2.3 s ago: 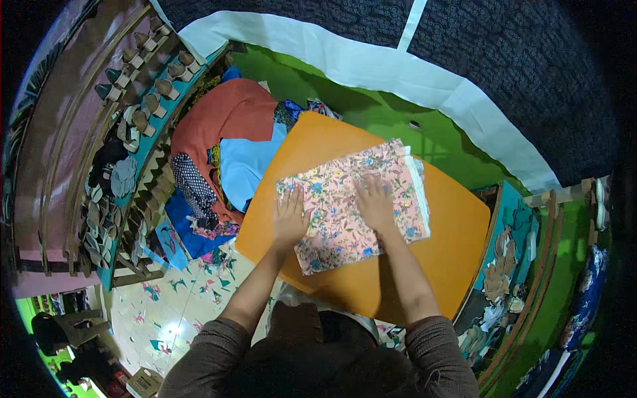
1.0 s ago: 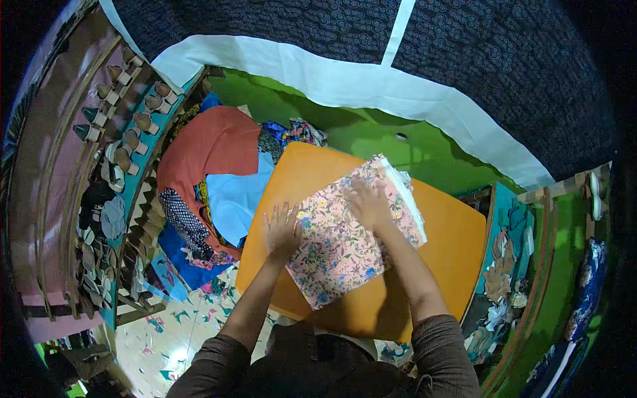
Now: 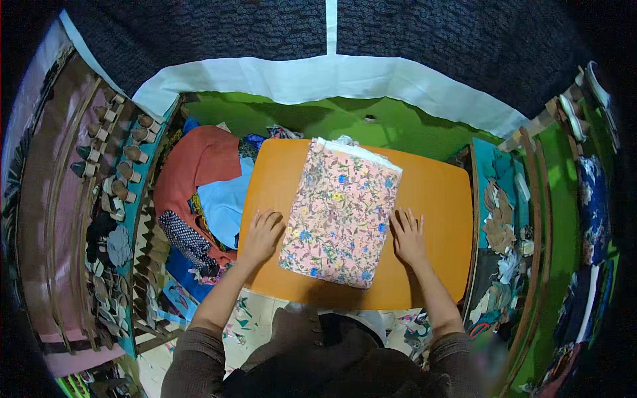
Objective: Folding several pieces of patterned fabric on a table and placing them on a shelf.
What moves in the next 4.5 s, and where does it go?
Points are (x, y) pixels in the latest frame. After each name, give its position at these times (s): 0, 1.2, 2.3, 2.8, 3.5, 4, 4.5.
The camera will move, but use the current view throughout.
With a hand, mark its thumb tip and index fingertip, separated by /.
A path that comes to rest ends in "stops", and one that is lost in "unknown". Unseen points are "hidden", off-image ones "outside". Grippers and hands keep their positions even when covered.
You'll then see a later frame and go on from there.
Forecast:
pink floral fabric: (340, 214) (344, 209) (338, 198) (338, 195) (337, 198) (338, 202) (323, 210)
left hand: (278, 233)/(283, 220) (288, 240)/(303, 218) (294, 194)/(292, 196) (293, 194)/(290, 196) (319, 202)/(316, 183) (319, 202)/(320, 181) (303, 223)/(280, 208)
right hand: (394, 236)/(392, 216) (376, 248)/(376, 232) (370, 217)/(384, 206) (379, 211)/(388, 204) (364, 195)/(375, 180) (370, 196)/(382, 187) (358, 215)/(367, 211)

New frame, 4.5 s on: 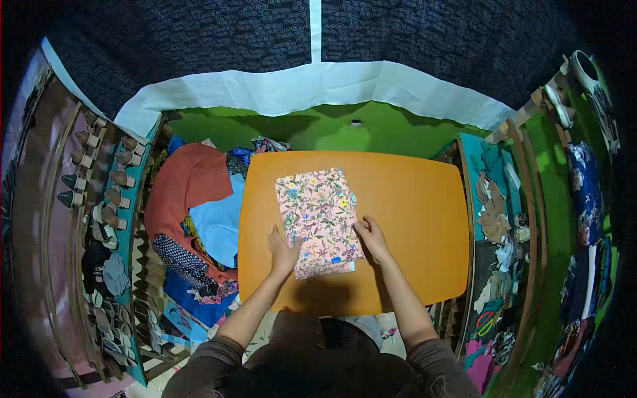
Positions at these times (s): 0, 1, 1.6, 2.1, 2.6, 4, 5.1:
pink floral fabric: (318, 222) (397, 238) (558, 219) (572, 225) (567, 228) (573, 236) (588, 230)
left hand: (300, 238)/(275, 224) (374, 241)/(372, 216) (546, 199)/(540, 186) (573, 202)/(565, 192) (569, 195)/(564, 207) (582, 201)/(571, 198) (569, 227)/(581, 223)
right hand: (355, 224)/(362, 218) (423, 251)/(417, 241) (575, 237)/(568, 233) (585, 238)/(585, 234) (590, 230)/(585, 227) (590, 249)/(590, 250) (582, 252)/(585, 241)

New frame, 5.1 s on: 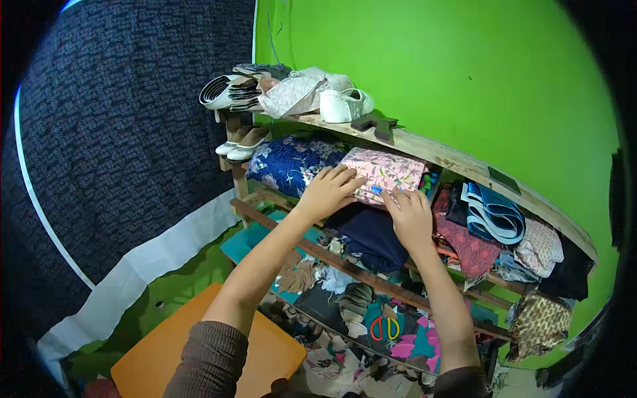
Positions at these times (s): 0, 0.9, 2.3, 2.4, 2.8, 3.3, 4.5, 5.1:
pink floral fabric: (380, 176) (441, 237) stops
left hand: (353, 198)/(365, 178) (273, 286)/(263, 267) outside outside outside outside outside outside
right hand: (394, 205)/(389, 190) (288, 286)/(291, 263) outside outside outside outside outside outside

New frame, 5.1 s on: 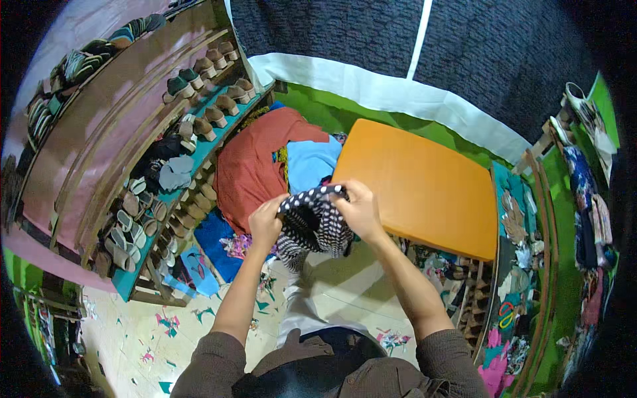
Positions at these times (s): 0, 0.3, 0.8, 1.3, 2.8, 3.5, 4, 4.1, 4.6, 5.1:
black fabric with white polka dots: (313, 224) (373, 254) (428, 231) (427, 200) (424, 192) (421, 183) (407, 172) (410, 179) (411, 182) (422, 190)
left hand: (279, 211)/(286, 197) (338, 244)/(340, 226) (343, 196)/(347, 183) (372, 155)/(375, 144) (390, 194)/(384, 182) (352, 157)/(351, 143) (348, 116)/(346, 110) (355, 127)/(352, 117) (368, 182)/(370, 169) (396, 230)/(398, 215)
right hand: (330, 197)/(332, 189) (399, 200)/(405, 190) (518, 194)/(515, 192) (509, 186)/(509, 188) (444, 196)/(447, 188) (394, 178)/(398, 168) (383, 184)/(386, 173) (383, 185)/(386, 174) (430, 201)/(435, 193) (449, 247)/(453, 234)

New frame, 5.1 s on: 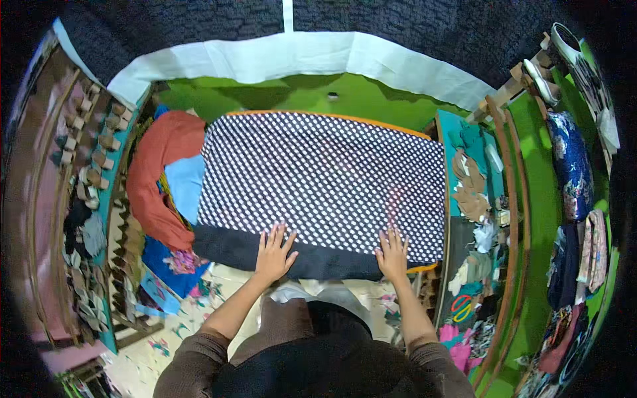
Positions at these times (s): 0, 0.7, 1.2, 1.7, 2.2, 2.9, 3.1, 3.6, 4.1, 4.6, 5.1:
black fabric with white polka dots: (320, 191) (334, 194) (333, 197) (330, 198) (319, 198) (297, 204) (305, 207) (313, 203) (330, 199) (340, 190) (333, 172)
left hand: (294, 250)/(293, 230) (328, 271)/(332, 251) (302, 282)/(315, 265) (287, 280)/(273, 250) (250, 272)/(255, 251) (215, 243)/(222, 232) (252, 272)/(249, 249) (305, 286)/(307, 254) (301, 270)/(315, 252) (297, 233)/(300, 226) (325, 160)/(325, 142)
right hand: (375, 250)/(380, 231) (374, 274)/(368, 260) (386, 274)/(385, 262) (340, 274)/(329, 264) (316, 286)/(310, 270) (313, 267)/(304, 250) (315, 268)/(310, 255) (314, 278)/(308, 264) (385, 272)/(382, 258) (410, 225)/(407, 223) (400, 163)/(401, 154)

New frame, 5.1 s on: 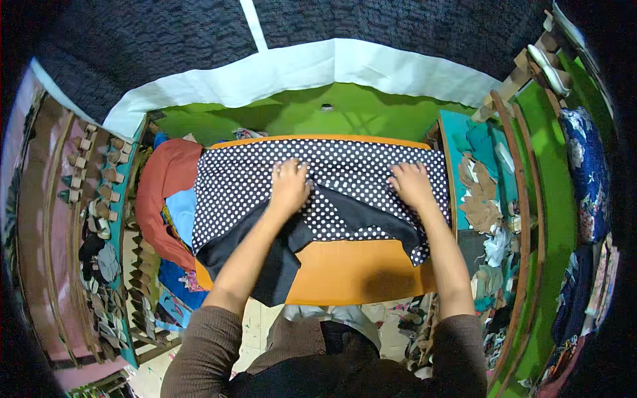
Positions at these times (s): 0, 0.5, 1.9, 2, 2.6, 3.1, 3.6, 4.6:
black fabric with white polka dots: (318, 199) (320, 198) (338, 198) (338, 198) (340, 197) (338, 196) (332, 195) (303, 197)
left hand: (309, 186)/(306, 168) (359, 242)/(367, 215) (395, 222)/(390, 214) (397, 219)/(391, 214) (393, 219)/(390, 207) (391, 202)/(385, 191) (371, 221)/(359, 201) (294, 288)/(290, 259)
right hand: (391, 181)/(393, 171) (413, 263)/(424, 229) (422, 220)/(420, 209) (419, 236)/(417, 219) (423, 212)/(419, 187) (427, 187)/(432, 192) (401, 213)/(399, 197) (322, 259)/(315, 245)

